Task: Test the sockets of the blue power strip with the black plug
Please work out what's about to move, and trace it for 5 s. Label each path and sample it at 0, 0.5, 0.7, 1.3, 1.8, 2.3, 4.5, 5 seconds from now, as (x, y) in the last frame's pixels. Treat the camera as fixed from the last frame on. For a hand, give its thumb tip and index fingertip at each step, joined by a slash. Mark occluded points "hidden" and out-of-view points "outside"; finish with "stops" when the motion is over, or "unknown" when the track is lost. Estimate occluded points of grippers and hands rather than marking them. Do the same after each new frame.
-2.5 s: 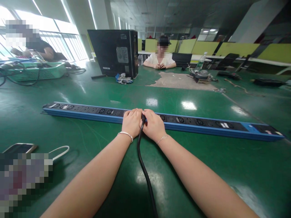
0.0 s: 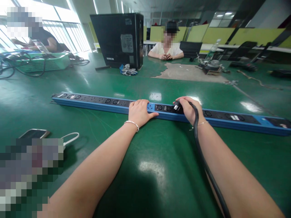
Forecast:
right hand: (180, 99)/(175, 102) (180, 101)/(175, 103) (179, 102)/(174, 103) (181, 104)/(177, 103) (177, 109)/(175, 104) (177, 109)/(176, 103) (176, 114)/(175, 103) (176, 109)/(176, 105)

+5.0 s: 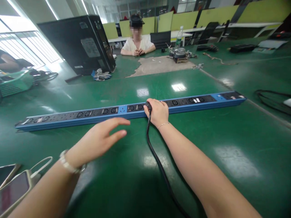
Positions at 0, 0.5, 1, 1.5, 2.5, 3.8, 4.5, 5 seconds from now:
black plug with cable: (149, 106) (151, 107) (150, 107) (148, 107) (190, 100) (189, 102) (188, 102) (207, 95)
right hand: (146, 106)/(146, 102) (146, 107)/(149, 101) (146, 106)/(149, 99) (145, 106)/(147, 104) (190, 96)/(188, 94) (183, 101)/(183, 97) (182, 102)/(184, 96) (211, 91)/(208, 89)

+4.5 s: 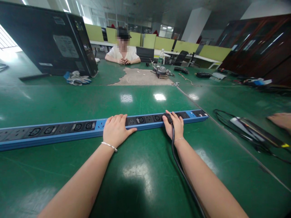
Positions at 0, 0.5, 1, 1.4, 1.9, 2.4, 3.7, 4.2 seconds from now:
black plug with cable: (169, 118) (183, 113) (190, 114) (189, 113) (188, 114) (188, 113) (190, 113) (195, 113)
right hand: (164, 117)/(165, 112) (187, 111)/(184, 107) (192, 112)/(190, 111) (190, 112)/(189, 110) (189, 112)/(188, 110) (188, 112)/(188, 110) (192, 113)/(191, 110) (199, 112)/(197, 111)

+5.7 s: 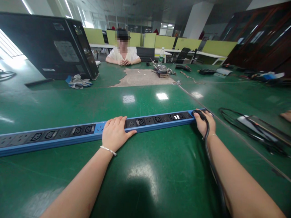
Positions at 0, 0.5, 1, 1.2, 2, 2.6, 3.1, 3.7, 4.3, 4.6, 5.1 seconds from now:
black plug with cable: (197, 114) (208, 110) (191, 113) (190, 113) (191, 114) (191, 115) (171, 116) (169, 117) stops
right hand: (196, 114)/(195, 111) (210, 112)/(209, 108) (193, 113)/(190, 111) (192, 112)/(190, 111) (189, 115)/(190, 111) (191, 114)/(190, 112) (173, 115)/(172, 111) (169, 116)/(169, 112) (167, 120)/(166, 113) stops

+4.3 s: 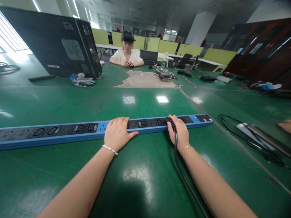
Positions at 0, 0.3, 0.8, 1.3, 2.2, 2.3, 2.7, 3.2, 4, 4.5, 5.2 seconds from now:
black plug with cable: (170, 122) (171, 121) (170, 121) (171, 122) (169, 121) (157, 122) (138, 120) (136, 122) (134, 125) stops
left hand: (137, 132)/(129, 118) (137, 132)/(130, 118) (137, 132)/(130, 119) (137, 132)/(130, 118) (118, 134)/(111, 120) (118, 134)/(111, 120) (118, 134)/(111, 120) (118, 134)/(111, 120) (121, 133)/(118, 117) (134, 129)/(137, 120) (135, 126)/(137, 120)
right hand: (169, 123)/(168, 116) (169, 123)/(168, 116) (167, 123)/(168, 116) (167, 123)/(167, 118) (167, 121)/(169, 115) (154, 124)/(155, 118) (136, 120)/(137, 116) (131, 122)/(134, 117) (136, 130)/(133, 119) (140, 131)/(136, 119) (142, 130)/(138, 119)

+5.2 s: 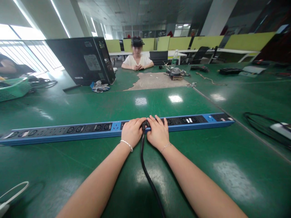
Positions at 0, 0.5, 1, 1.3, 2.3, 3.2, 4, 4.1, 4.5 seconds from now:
black plug with cable: (145, 125) (144, 124) (131, 115) (107, 123) (112, 125) (113, 125) (114, 128) stops
left hand: (144, 126)/(146, 120) (142, 126)/(144, 120) (132, 117)/(128, 109) (109, 124)/(108, 117) (113, 127)/(113, 120) (115, 128)/(116, 121) (117, 128)/(117, 123) stops
right hand: (150, 130)/(146, 119) (150, 130)/(146, 119) (150, 130)/(147, 119) (149, 130)/(147, 119) (143, 136)/(136, 125) stops

